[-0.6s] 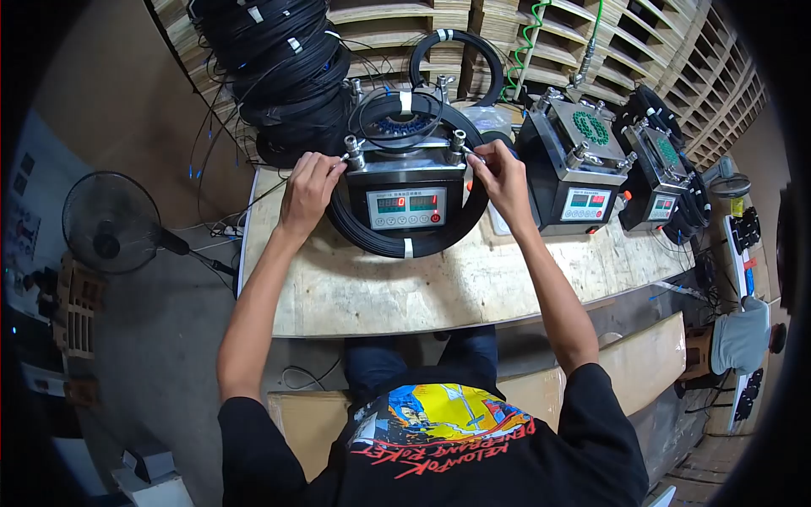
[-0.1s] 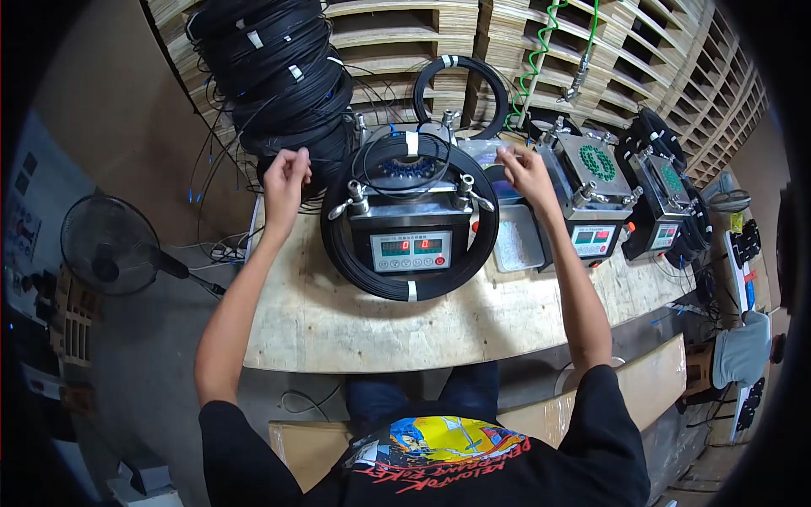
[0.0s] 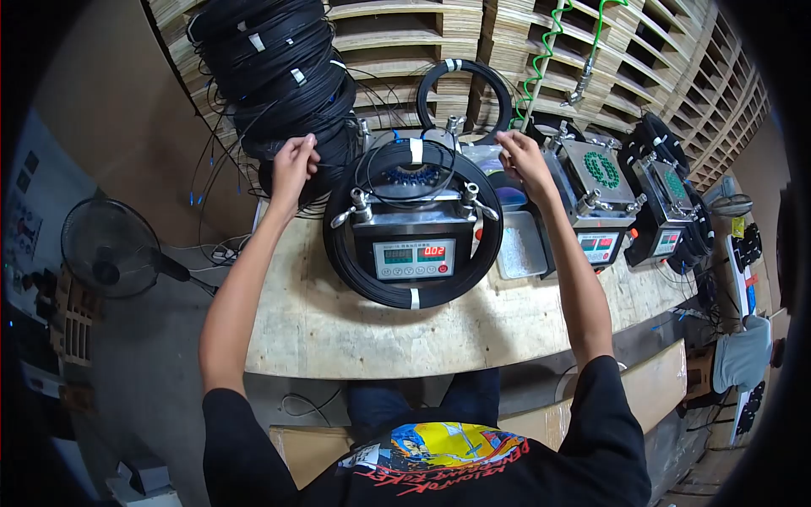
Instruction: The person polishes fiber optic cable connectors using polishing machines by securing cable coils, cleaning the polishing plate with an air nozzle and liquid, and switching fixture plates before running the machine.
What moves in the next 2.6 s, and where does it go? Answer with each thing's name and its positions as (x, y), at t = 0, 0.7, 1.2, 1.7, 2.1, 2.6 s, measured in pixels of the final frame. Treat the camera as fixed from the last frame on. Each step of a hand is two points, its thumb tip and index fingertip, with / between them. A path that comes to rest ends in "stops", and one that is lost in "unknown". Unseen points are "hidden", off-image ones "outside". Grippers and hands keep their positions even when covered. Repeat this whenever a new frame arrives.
left hand: (312, 138)/(317, 146) (338, 124)/(315, 104) (367, 116)/(345, 113) (355, 114)/(350, 128) (358, 114)/(350, 127) (372, 120)/(345, 121)
right hand: (499, 134)/(493, 143) (458, 113)/(461, 109) (461, 115)/(459, 121) (447, 123)/(456, 112) (454, 118)/(462, 121) (453, 118)/(461, 116)

